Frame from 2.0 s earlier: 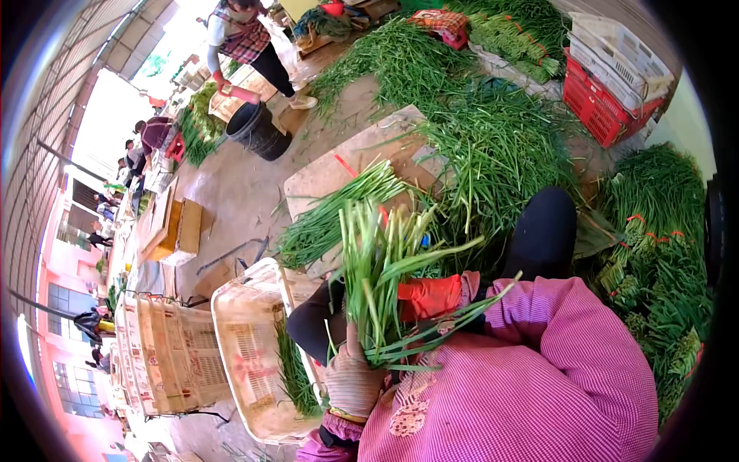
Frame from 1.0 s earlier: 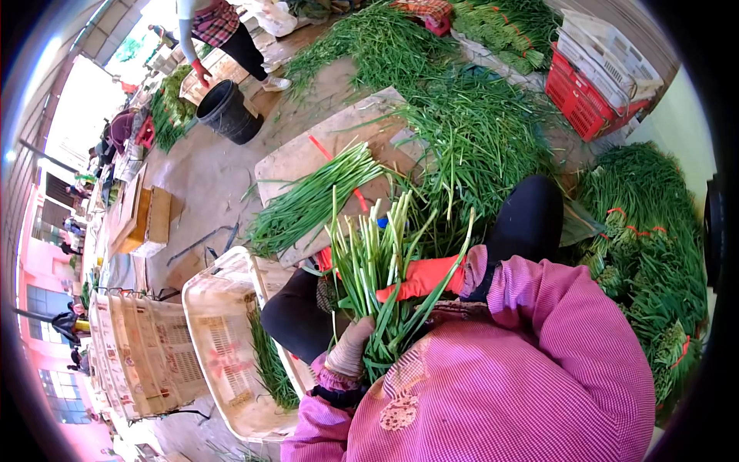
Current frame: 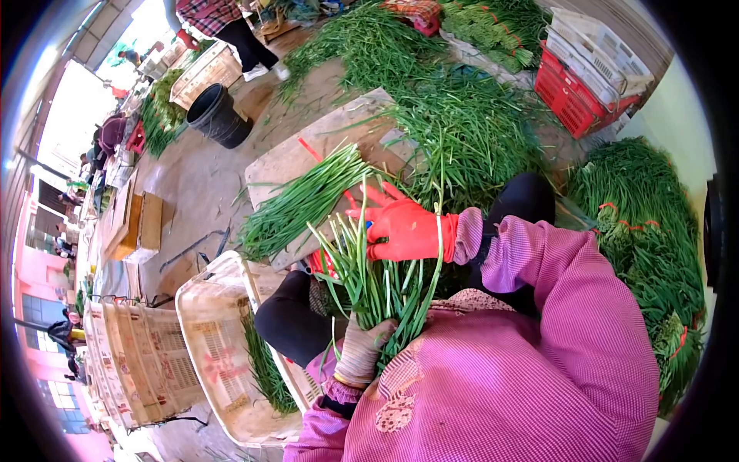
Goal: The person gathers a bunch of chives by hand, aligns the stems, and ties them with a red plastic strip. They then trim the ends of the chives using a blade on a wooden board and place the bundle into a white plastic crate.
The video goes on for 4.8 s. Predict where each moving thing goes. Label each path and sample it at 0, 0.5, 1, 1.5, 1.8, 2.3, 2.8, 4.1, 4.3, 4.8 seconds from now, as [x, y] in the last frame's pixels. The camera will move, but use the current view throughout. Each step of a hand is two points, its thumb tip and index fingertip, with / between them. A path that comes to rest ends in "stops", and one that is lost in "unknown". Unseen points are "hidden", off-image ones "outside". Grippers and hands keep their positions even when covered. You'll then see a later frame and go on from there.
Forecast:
bunch of green chives: [379, 289] [387, 286] [392, 280] [399, 278] [395, 281] [396, 275] [387, 282] [384, 286] [384, 285] [378, 288]
left hand: [395, 320]/[378, 296] [406, 318]/[386, 289] [407, 320]/[388, 287] [414, 320]/[394, 285] [412, 320]/[392, 283] [409, 319]/[389, 285] [383, 310]/[384, 301] [370, 311]/[382, 304] [367, 309]/[382, 307] [360, 303]/[383, 300]
right hand: [374, 256]/[371, 242] [378, 227]/[369, 221] [410, 111]/[401, 123] [376, 230]/[396, 219] [384, 226]/[398, 218] [403, 179]/[400, 180] [422, 232]/[408, 217] [414, 225]/[417, 236] [443, 142]/[457, 143] [443, 141]/[440, 144]

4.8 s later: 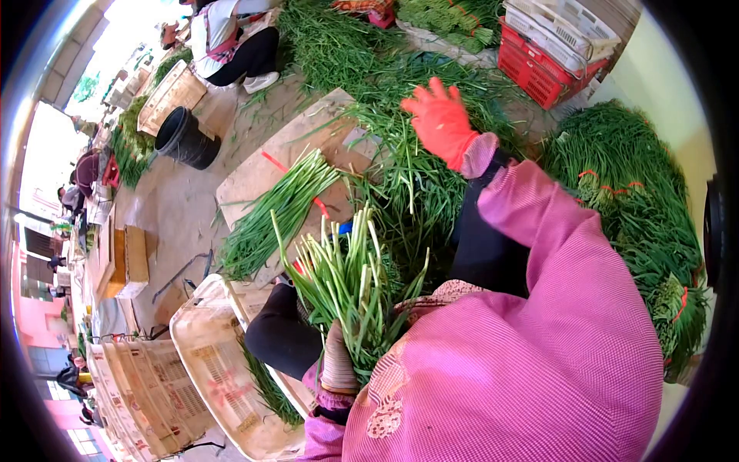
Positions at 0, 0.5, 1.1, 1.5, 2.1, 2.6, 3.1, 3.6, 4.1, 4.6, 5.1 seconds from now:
bunch of green chives: [356, 295] [341, 301] [343, 293] [354, 296] [331, 306] [314, 299] [315, 305] [317, 299] [328, 294] [338, 297] [331, 299]
left hand: [339, 312]/[363, 305] [327, 316]/[354, 305] [353, 321]/[352, 305] [360, 324]/[352, 301] [317, 331]/[342, 326] [314, 330]/[344, 312] [312, 332]/[341, 310] [313, 334]/[342, 312] [325, 329]/[359, 315] [326, 333]/[357, 316] [321, 334]/[354, 320]
right hand: [401, 135]/[399, 138] [345, 272]/[375, 291] [334, 286]/[375, 288] [334, 217]/[356, 239] [377, 260]/[418, 279] [312, 251]/[311, 269] [317, 265]/[346, 273] [345, 304]/[343, 297] [343, 299]/[344, 302] [430, 36]/[427, 47] [340, 257]/[348, 264]

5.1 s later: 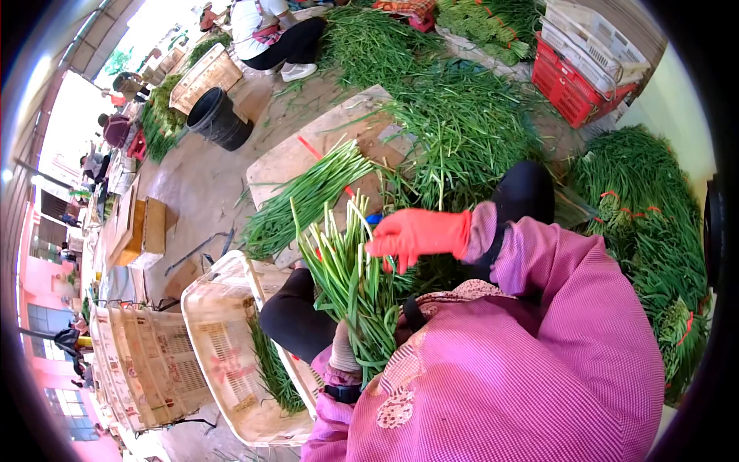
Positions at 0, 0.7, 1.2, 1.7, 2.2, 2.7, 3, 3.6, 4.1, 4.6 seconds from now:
bunch of green chives: [354, 283] [350, 286] [349, 288] [348, 285] [350, 287] [342, 291] [341, 294] [346, 289] [348, 286] [336, 284]
left hand: [341, 316]/[374, 307] [334, 317]/[364, 305] [334, 316]/[362, 306] [337, 317]/[367, 306] [339, 319]/[370, 304] [326, 319]/[356, 308] [329, 321]/[357, 307] [344, 312]/[372, 296] [342, 319]/[373, 303] [338, 314]/[366, 305]
right hand: [374, 237]/[378, 247] [427, 106]/[419, 113] [358, 228]/[372, 233] [364, 289]/[386, 289] [411, 147]/[408, 152] [386, 269]/[406, 288] [371, 210]/[347, 244] [379, 202]/[382, 211] [357, 234]/[364, 256] [395, 200]/[407, 226]

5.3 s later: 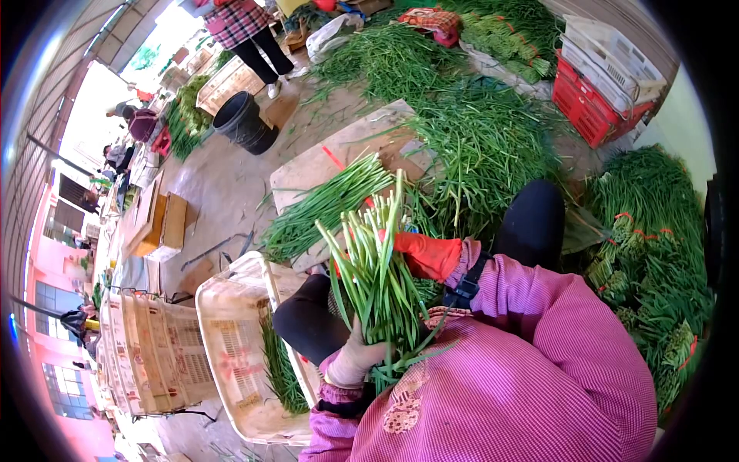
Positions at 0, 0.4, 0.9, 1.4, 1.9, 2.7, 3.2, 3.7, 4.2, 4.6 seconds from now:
bunch of green chives: [376, 289] [378, 288] [388, 290] [390, 243] [440, 182] [293, 320] [387, 301] [395, 310] [380, 313] [371, 311]
left hand: [394, 344]/[383, 296] [386, 293]/[344, 254] [375, 284]/[367, 261] [369, 225]/[350, 195] [396, 265]/[390, 252] [210, 241]/[263, 199] [372, 296]/[412, 286] [350, 293]/[386, 289] [346, 298]/[406, 285] [341, 302]/[390, 294]
right hand: [381, 230]/[351, 246] [371, 244]/[351, 245] [354, 259]/[346, 250] [336, 209]/[322, 170] [412, 95]/[406, 84] [268, 187]/[257, 208] [389, 175]/[369, 184] [405, 151]/[386, 164] [388, 257]/[402, 277] [369, 282]/[394, 288]

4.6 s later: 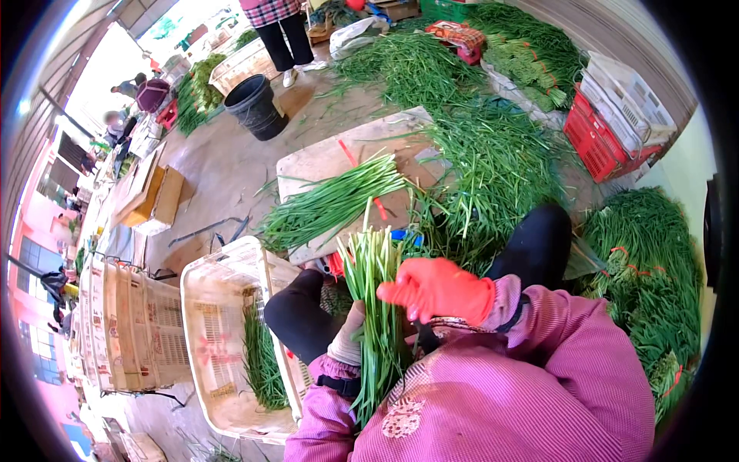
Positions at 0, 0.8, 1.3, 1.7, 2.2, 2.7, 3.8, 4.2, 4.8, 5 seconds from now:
bunch of green chives: [379, 312] [376, 318] [378, 318] [366, 317] [356, 321] [384, 317] [399, 313] [403, 315] [489, 161] [486, 174]
left hand: [351, 299]/[399, 296] [352, 298]/[377, 293] [354, 299]/[380, 293] [344, 298]/[386, 286] [347, 310]/[379, 303] [332, 302]/[414, 298] [383, 305]/[402, 294] [382, 289]/[405, 289] [337, 292]/[332, 279] [334, 244]/[292, 198]
right hand: [388, 280]/[407, 290] [390, 277]/[404, 292] [387, 281]/[398, 290] [397, 277]/[400, 282] [449, 218]/[457, 214] [380, 213]/[353, 212] [383, 258]/[365, 236] [381, 252]/[357, 238] [482, 55]/[463, 41] [436, 57]/[428, 36]

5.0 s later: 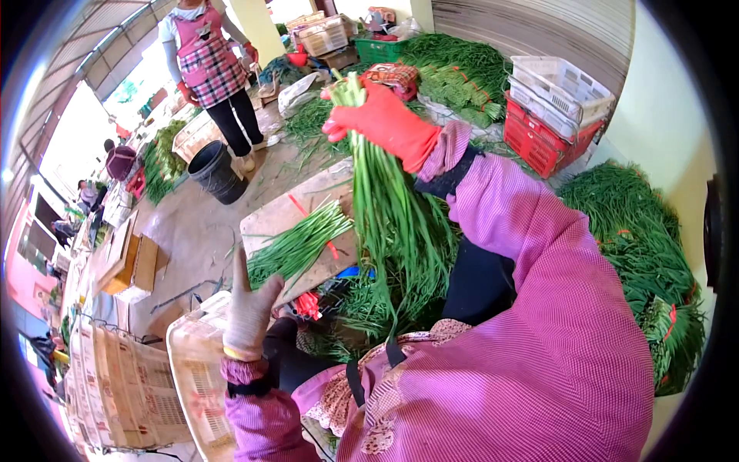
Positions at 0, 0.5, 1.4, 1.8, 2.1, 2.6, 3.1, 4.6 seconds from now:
bunch of green chives: [390, 196] [333, 250] [351, 276] [355, 280] [355, 282] [358, 283] [361, 283] [364, 286]
left hand: [281, 277]/[246, 246] [344, 234]/[300, 217] [313, 263]/[337, 244] [316, 267]/[344, 246] [329, 265]/[362, 262] [330, 270]/[363, 258] [324, 261]/[369, 259] [327, 260]/[368, 262]
right hand: [330, 115]/[326, 98] [263, 209]/[269, 186] [322, 249]/[313, 206] [335, 249]/[322, 214] [320, 215]/[319, 199] [363, 86]/[360, 92] [326, 204]/[325, 192] [338, 212]/[336, 206]

